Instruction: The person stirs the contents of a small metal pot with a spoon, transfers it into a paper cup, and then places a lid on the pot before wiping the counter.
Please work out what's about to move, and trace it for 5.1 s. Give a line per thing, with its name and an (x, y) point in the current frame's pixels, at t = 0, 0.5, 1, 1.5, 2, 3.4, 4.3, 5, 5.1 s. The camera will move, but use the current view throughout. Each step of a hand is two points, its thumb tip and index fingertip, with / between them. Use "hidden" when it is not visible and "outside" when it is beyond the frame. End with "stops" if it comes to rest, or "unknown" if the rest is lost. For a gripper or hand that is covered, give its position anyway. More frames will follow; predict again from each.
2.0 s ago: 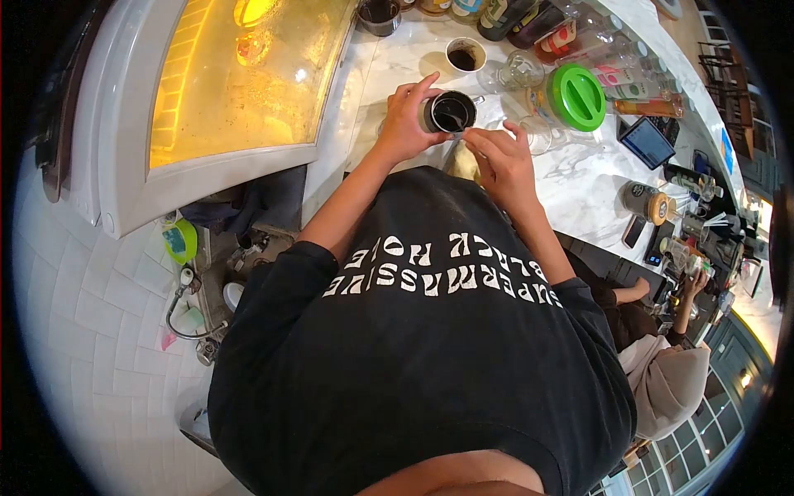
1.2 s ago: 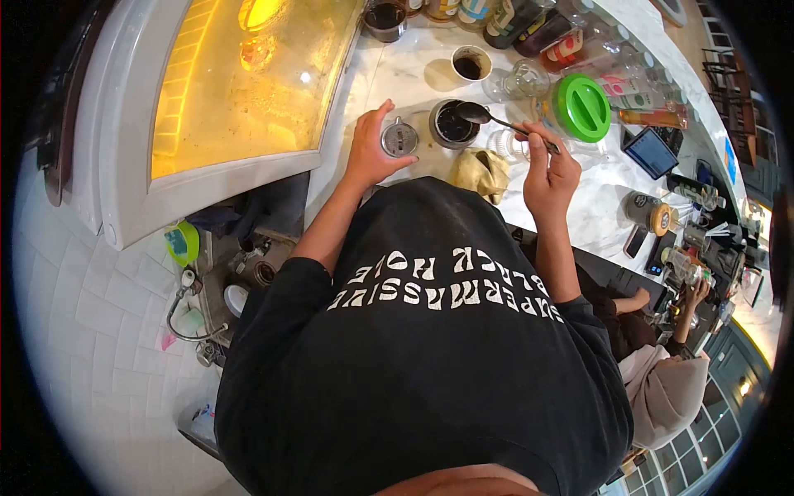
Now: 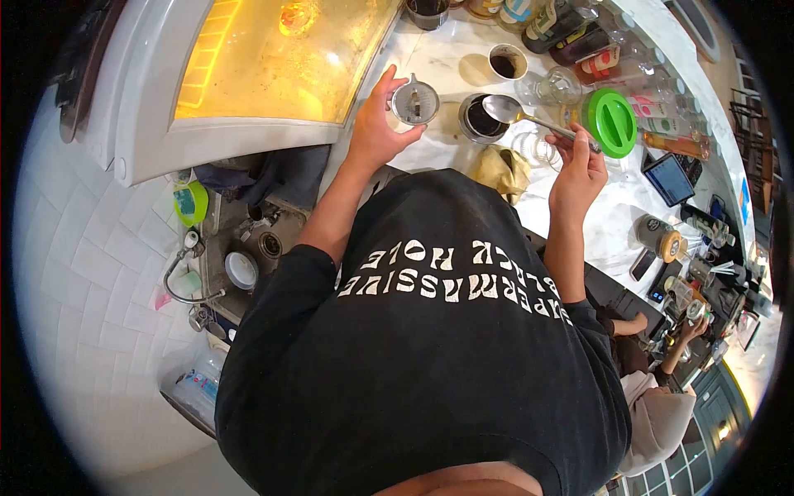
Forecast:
metal spoon: (541, 122) (531, 113) (526, 115) (532, 119) (546, 130) (524, 117) (515, 113) (513, 132) (513, 140)
small round metal lid: (413, 105) (477, 101) (478, 101) (476, 98) (438, 97) (436, 100) (428, 101) (413, 124) (414, 127)
perforated metal filter disc: (416, 102) (474, 98) (474, 98) (474, 96) (493, 111) (480, 114) stops
left hand: (424, 128)/(394, 67) (478, 128)/(471, 49) (475, 131)/(474, 45) (477, 126)/(467, 40) (442, 124)/(430, 65) (440, 125)/(430, 77) (436, 123)/(411, 67) (419, 145)/(396, 91) (420, 148)/(399, 95)
right hand: (582, 133)/(568, 122) (575, 118)/(562, 110) (564, 122)/(552, 117) (564, 128)/(553, 121) (578, 132)/(567, 127) (559, 103)/(548, 101) (522, 114)/(523, 101) (552, 139)/(544, 126) (549, 147)/(540, 135)

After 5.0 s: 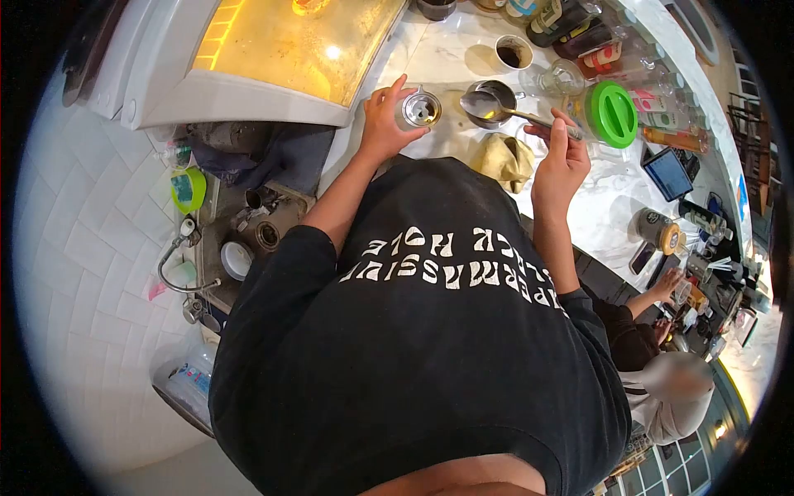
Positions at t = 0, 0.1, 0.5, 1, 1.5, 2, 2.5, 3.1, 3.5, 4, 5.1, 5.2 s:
metal spoon: (521, 115) (520, 123) (499, 151) (458, 131) (452, 138) (447, 141) (446, 140) (446, 140) (443, 138) (457, 140) (541, 53) (545, 53)
small round metal lid: (419, 109) (420, 113) (426, 123) stops
left hand: (425, 131)/(404, 76) (425, 134)/(406, 80) (425, 144)/(418, 92) (397, 154)/(380, 106) (396, 153)/(383, 111) (398, 150)/(387, 112) (415, 149)/(398, 110) (400, 133)/(384, 103) (392, 149)/(379, 123) (389, 127)/(384, 96) (507, 75)/(513, 40) (508, 70)/(513, 34)
right hand: (559, 123)/(550, 111) (556, 131)/(546, 120) (530, 157)/(524, 147) (478, 135)/(474, 131) (464, 147)/(470, 143) (468, 172)/(478, 155) (576, 181)/(578, 169) (522, 167)/(523, 159) (458, 158)/(461, 144) (475, 155)/(476, 150) (548, 60)/(551, 58) (552, 61)/(555, 58)

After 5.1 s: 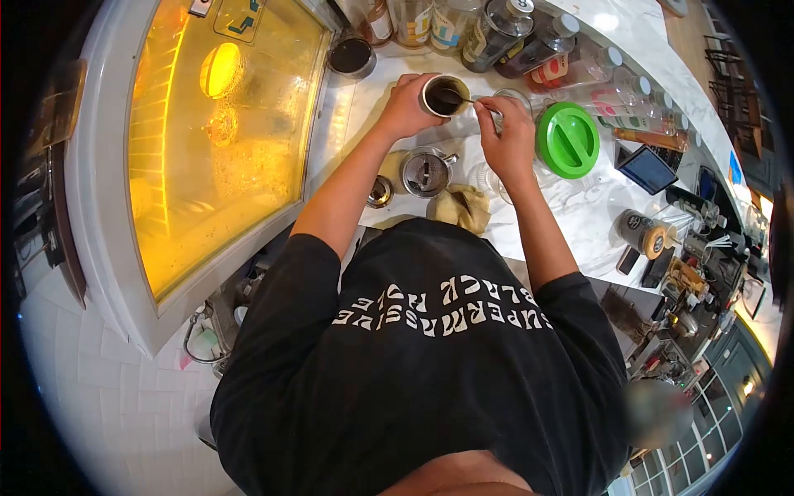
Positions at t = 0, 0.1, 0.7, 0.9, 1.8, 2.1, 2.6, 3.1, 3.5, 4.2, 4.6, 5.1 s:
metal spoon: (469, 100) (472, 103) (473, 173) (470, 188) (498, 175) (480, 182) (448, 195) (489, 211) (436, 204) (460, 174) (478, 187) (448, 206)
white paper cup of coffee grounds: (444, 97) (443, 95) (433, 157) (434, 167) (393, 157) (364, 158) (372, 169) (387, 177) (407, 185) (412, 180) (352, 155) (364, 159)
left hand: (444, 124)/(443, 80) (443, 121)/(440, 76) (425, 171)/(431, 116) (427, 180)/(430, 128) (396, 178)/(376, 129) (378, 177)/(346, 139) (380, 188)/(353, 147) (395, 192)/(376, 146) (411, 191)/(402, 145) (405, 189)/(397, 147) (369, 171)/(332, 136) (375, 175)/(346, 137)
right hand: (478, 108)/(481, 103) (480, 112)/(484, 106) (486, 189)/(490, 176) (478, 202)/(481, 188) (534, 184)/(540, 160) (499, 190)/(507, 171) (467, 212)/(461, 202) (511, 225)/(536, 205) (445, 213)/(439, 204) (490, 175)/(497, 149) (499, 197)/(509, 176) (462, 218)/(454, 211)

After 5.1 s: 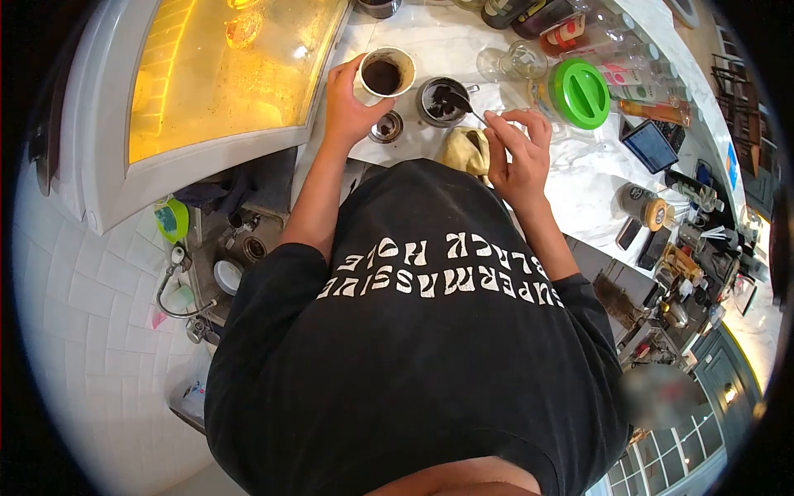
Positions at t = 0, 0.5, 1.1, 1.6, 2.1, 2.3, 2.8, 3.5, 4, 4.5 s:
metal spoon: (475, 115) (467, 92) (462, 95) (480, 91) (508, 105) (482, 107) (475, 106) (416, 81) (420, 47) (426, 41)
white paper cup of coffee grounds: (386, 74) (421, 76) (430, 80) (432, 82) (380, 70) (390, 72) (389, 75) (390, 81) (400, 57) (405, 52)
left hand: (392, 98)/(368, 57) (424, 103)/(415, 48) (415, 103)/(428, 47) (409, 107)/(421, 53) (388, 93)/(367, 52) (394, 96)/(376, 57) (391, 99)/(379, 58) (393, 108)/(384, 58) (405, 82)/(394, 44) (405, 78)/(390, 41)
right hand: (487, 133)/(484, 114) (490, 113)/(497, 88) (469, 105)/(465, 79) (509, 90)/(515, 69) (536, 112)/(544, 92) (496, 121)/(502, 95) (495, 123)/(496, 98) (432, 87)/(443, 56) (542, 121)/(557, 106) (603, 139)/(611, 131)

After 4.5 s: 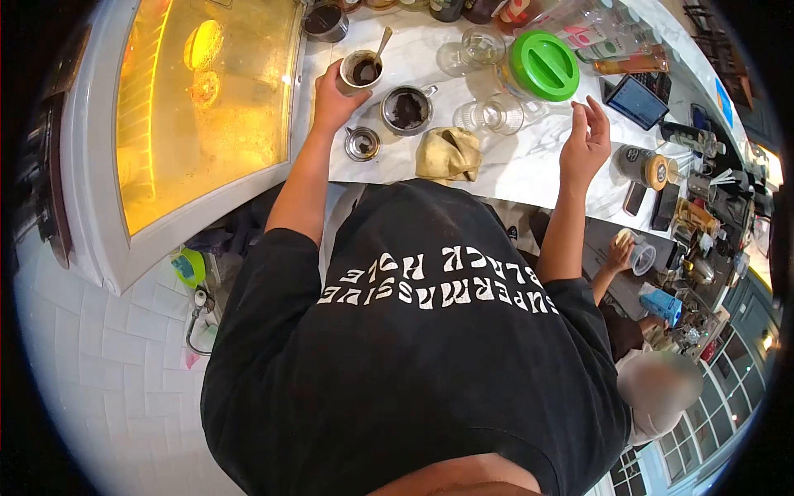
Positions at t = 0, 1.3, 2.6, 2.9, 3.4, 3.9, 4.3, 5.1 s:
clear pitcher with green lid: (540, 68) (549, 73) (460, 98) (461, 95) (465, 93) stops
left hand: (371, 94)/(347, 62) (360, 170)/(320, 138) (360, 170)/(323, 138) unknown
right hand: (575, 107)/(583, 97) (596, 92)/(631, 89) (464, 104)/(502, 61) (467, 98)/(504, 58) (470, 96)/(508, 58) (471, 100)/(507, 58) (472, 103)/(506, 58) (466, 103)/(498, 54)

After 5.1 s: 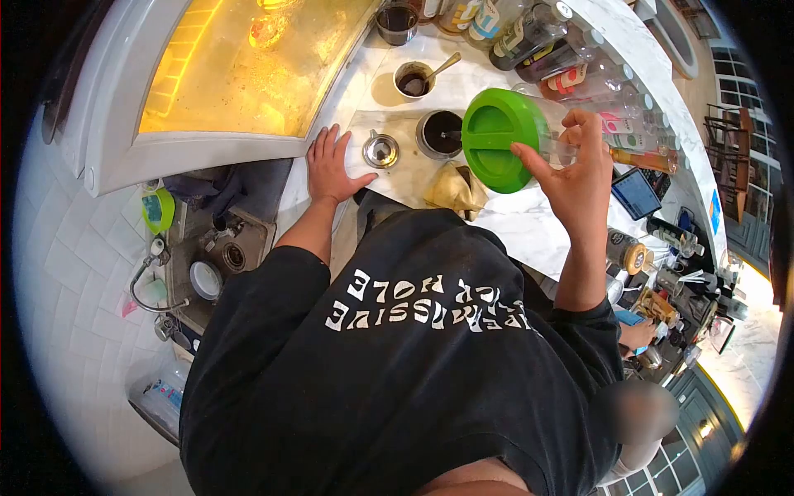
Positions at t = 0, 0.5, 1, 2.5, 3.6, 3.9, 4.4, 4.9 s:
right hand: (518, 149)/(564, 119) (522, 156)/(566, 123) (524, 148)/(569, 118) (519, 145)/(562, 113) (508, 146)/(549, 109) (510, 149)/(554, 115) (515, 140)/(556, 103) (520, 139)/(565, 106)

